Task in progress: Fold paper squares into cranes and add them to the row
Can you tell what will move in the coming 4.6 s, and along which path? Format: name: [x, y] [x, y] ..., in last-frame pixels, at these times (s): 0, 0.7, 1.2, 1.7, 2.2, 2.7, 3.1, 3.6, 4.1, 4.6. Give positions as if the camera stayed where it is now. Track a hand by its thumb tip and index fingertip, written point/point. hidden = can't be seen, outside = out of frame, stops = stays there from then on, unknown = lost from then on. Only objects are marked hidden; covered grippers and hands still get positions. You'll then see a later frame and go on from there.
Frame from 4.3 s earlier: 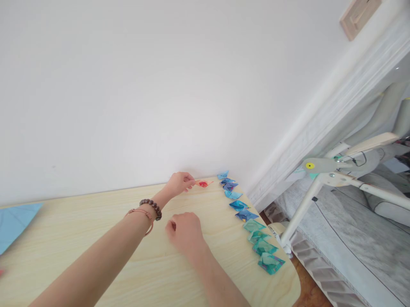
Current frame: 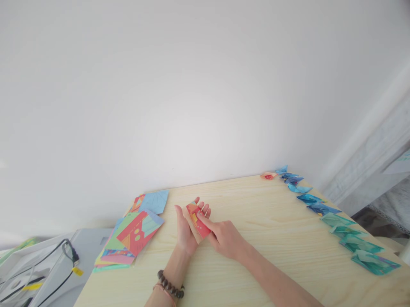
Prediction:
red and cream patterned paper square: [199, 222] [200, 222] [200, 223] [205, 222] [209, 233] [210, 225] [206, 228] [205, 231] [204, 230] [204, 227]
left hand: [181, 204]/[198, 199] [200, 208]/[200, 198] [200, 207]/[200, 199] [198, 207]/[196, 198] [205, 228]/[203, 213] [203, 247]/[211, 233] [201, 249]/[208, 231] [200, 249]/[206, 228] [198, 250]/[205, 228] [196, 248]/[202, 230]
right hand: [209, 233]/[199, 214] [209, 223]/[208, 224] [210, 221]/[207, 223] [217, 222]/[209, 216] [217, 234]/[209, 224] [221, 233]/[209, 217] [215, 249]/[205, 222] [208, 254]/[204, 221] stops

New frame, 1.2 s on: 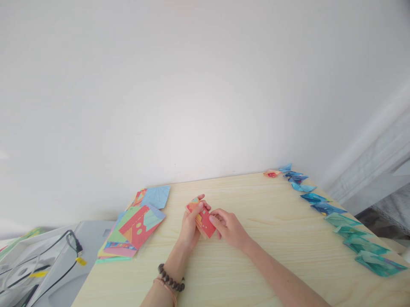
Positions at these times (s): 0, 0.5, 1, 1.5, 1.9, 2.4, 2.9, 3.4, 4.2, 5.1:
red and cream patterned paper square: [203, 219] [207, 219] [213, 232] [217, 224] [212, 227] [211, 231] [210, 230] [211, 227] [209, 229] hidden
left hand: [202, 203]/[203, 195] [201, 204]/[198, 195] [207, 224]/[205, 210] [204, 243]/[212, 229] [203, 245]/[210, 228] [202, 245]/[208, 225] [199, 246]/[206, 225] stops
right hand: [212, 218]/[209, 220] [219, 219]/[211, 212] [219, 231]/[211, 221] [223, 230]/[211, 214] [216, 245]/[207, 219] [210, 250]/[206, 218] [208, 249]/[205, 218] [210, 247]/[206, 218] [206, 248]/[202, 218] unknown

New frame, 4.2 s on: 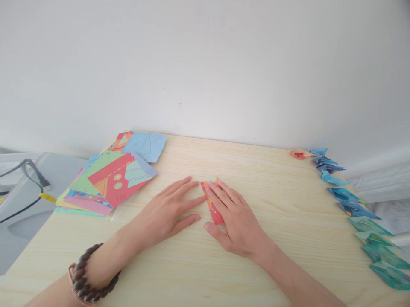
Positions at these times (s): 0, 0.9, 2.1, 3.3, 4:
left hand: [196, 217]/[208, 197] [197, 218]/[209, 198] [198, 207]/[207, 200] [213, 206]/[216, 194] [212, 199]/[223, 184]

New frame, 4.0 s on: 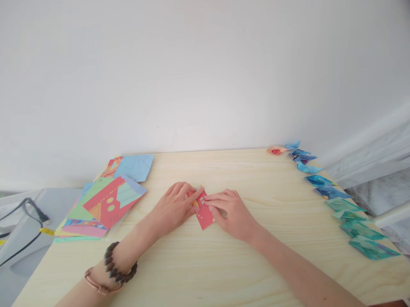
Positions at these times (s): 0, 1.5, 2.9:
right hand: [213, 207]/[204, 205] [215, 205]/[211, 204] [224, 214]/[222, 219]

